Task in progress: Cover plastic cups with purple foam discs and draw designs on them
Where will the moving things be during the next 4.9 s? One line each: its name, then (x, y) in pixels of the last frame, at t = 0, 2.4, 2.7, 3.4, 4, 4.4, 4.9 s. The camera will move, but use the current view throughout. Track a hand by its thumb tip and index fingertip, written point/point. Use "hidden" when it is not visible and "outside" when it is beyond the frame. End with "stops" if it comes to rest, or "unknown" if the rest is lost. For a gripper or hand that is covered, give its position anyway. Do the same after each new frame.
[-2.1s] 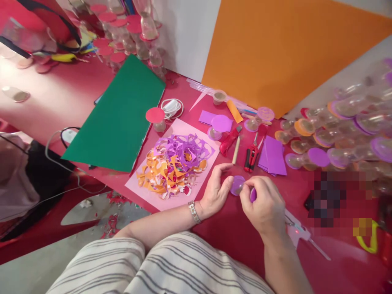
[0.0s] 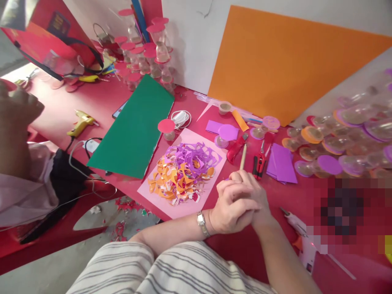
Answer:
clear plastic hourglass-shaped cup: hidden (236, 190) (243, 196) (247, 199) (247, 199) (249, 199) hidden
purple foam disc: hidden (240, 183) (246, 192) (250, 195) (249, 197) (251, 197) (248, 201)
white hot glue gun: (308, 242) hidden (346, 263) stops
left hand: (252, 210)/(260, 208) (241, 191)/(233, 162) (241, 202)/(239, 170) (249, 203)/(240, 170) (248, 206)/(240, 171) (249, 204)/(242, 172) (247, 206)/(244, 176)

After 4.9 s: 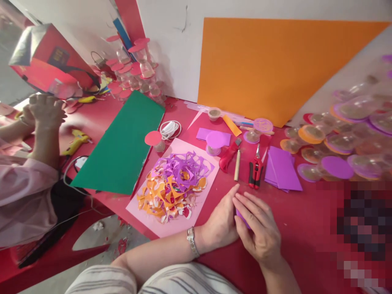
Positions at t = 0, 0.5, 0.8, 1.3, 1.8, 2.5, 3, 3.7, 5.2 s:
purple foam disc: (243, 217) (241, 212) (241, 207) (241, 213) (240, 213) (240, 214) (242, 219) (245, 219) (244, 224)
left hand: (245, 223)/(238, 187) (241, 216)/(236, 184) (241, 216)/(238, 184) (240, 214)/(241, 190) (236, 210)/(237, 207) (237, 209)/(239, 209) (240, 215)/(239, 207) (240, 216)/(242, 207) (249, 224)/(249, 210)
right hand: (237, 216)/(234, 200) (237, 218)/(237, 202) (240, 218)/(235, 209) (236, 217)/(235, 205) (232, 216)/(231, 202) (232, 216)/(230, 203) (233, 218)/(233, 206) (234, 216)/(235, 203) (234, 218)/(233, 208)

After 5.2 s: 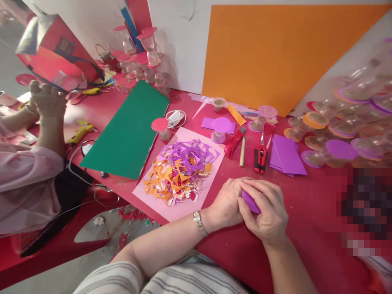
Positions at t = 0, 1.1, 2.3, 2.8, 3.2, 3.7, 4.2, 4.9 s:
purple foam disc: (251, 201) (252, 200) (250, 196) (247, 194) (250, 188) stops
left hand: (255, 202)/(255, 190) (248, 200)/(249, 198) (247, 195)/(249, 186) (245, 195)/(248, 184) (243, 194)/(246, 176) (247, 201)/(247, 173) (244, 200)/(249, 175) (244, 199)/(251, 174)
right hand: (241, 194)/(241, 182) (242, 193)/(241, 184) (242, 193)/(242, 178) (240, 191)/(241, 173) (281, 186)/(275, 171) (261, 183)/(259, 173) (259, 182)/(259, 172) (264, 181)/(260, 171)

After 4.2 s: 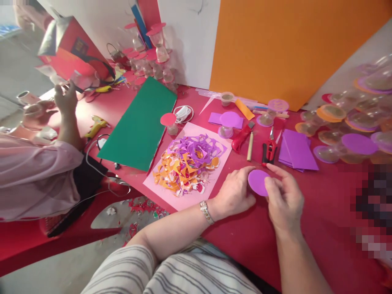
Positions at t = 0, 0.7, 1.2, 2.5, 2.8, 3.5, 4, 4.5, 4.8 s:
clear plastic hourglass-shaped cup: (256, 187) (256, 186) (258, 179) (275, 173) (268, 173) (275, 174) (269, 168) (300, 165) (308, 165)
purple foam disc: (260, 182) (258, 181) (246, 171) (254, 168) (248, 167) (254, 170) (249, 163) (320, 154) (334, 156)
left hand: (249, 194)/(255, 170) (249, 193)/(257, 169) (263, 184)/(249, 164) (263, 185)/(249, 155) (254, 173)/(251, 157) (262, 178)/(258, 162) (255, 177)/(246, 149) (255, 177)/(242, 150) (252, 177)/(250, 159)
right hand: (265, 177)/(265, 167) (270, 175)/(266, 165) (296, 175)/(283, 166) (286, 183)/(297, 161) (277, 188)/(293, 165) (289, 183)/(300, 164) (275, 180)/(290, 160) (282, 172)/(291, 164) (293, 173)/(301, 166)

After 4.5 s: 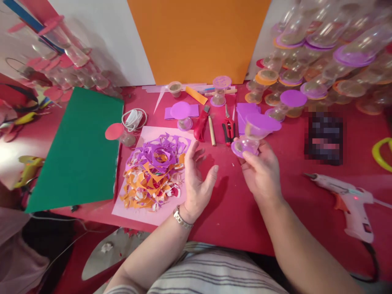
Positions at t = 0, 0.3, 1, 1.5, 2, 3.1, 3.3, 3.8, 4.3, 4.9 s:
clear plastic hourglass-shaped cup: (252, 138) (257, 137) (253, 142) (237, 155) (220, 153) (218, 158) (219, 156) (220, 153) (214, 153) (244, 146)
purple foam disc: (263, 123) (274, 121) (266, 128) (228, 156) (206, 163) (203, 159) (204, 161) (208, 157) (205, 161) (234, 132)
left hand: (217, 167)/(197, 143) (216, 167)/(208, 149) (220, 169)/(211, 151) (235, 183)/(208, 147) (217, 167)/(204, 146) (213, 161)/(204, 146) (215, 163)/(204, 147) (213, 157)/(209, 146) (211, 163)/(200, 146) (220, 170)/(203, 147)
right hand: (240, 151)/(246, 140) (247, 149)/(253, 139) (240, 152)/(247, 139) (226, 161)/(237, 144) (224, 166)/(233, 136) (227, 167)/(233, 139) (233, 158)/(230, 140) (233, 164)/(232, 142) (231, 157)/(228, 143) (247, 151)/(251, 139)

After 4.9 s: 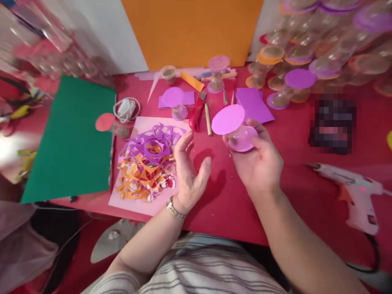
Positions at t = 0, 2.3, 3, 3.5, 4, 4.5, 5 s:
clear plastic hourglass-shaped cup: (239, 135) (211, 159) (217, 166) (217, 168) (212, 164) (211, 157) (213, 146)
purple foam disc: (228, 119) (201, 145) (220, 153) (219, 152) (211, 153) (205, 145) (206, 131)
left hand: (211, 161)/(193, 136) (219, 161)/(201, 142) (227, 168)/(216, 146) (228, 171)/(212, 149) (223, 167)/(207, 145) (221, 161)/(206, 143) unknown
right hand: (241, 140)/(246, 127) (222, 145)/(211, 142) (211, 163)/(213, 148) (221, 148)/(213, 149) (225, 143)/(208, 147) (222, 139)/(212, 141) (222, 141)/(217, 139)

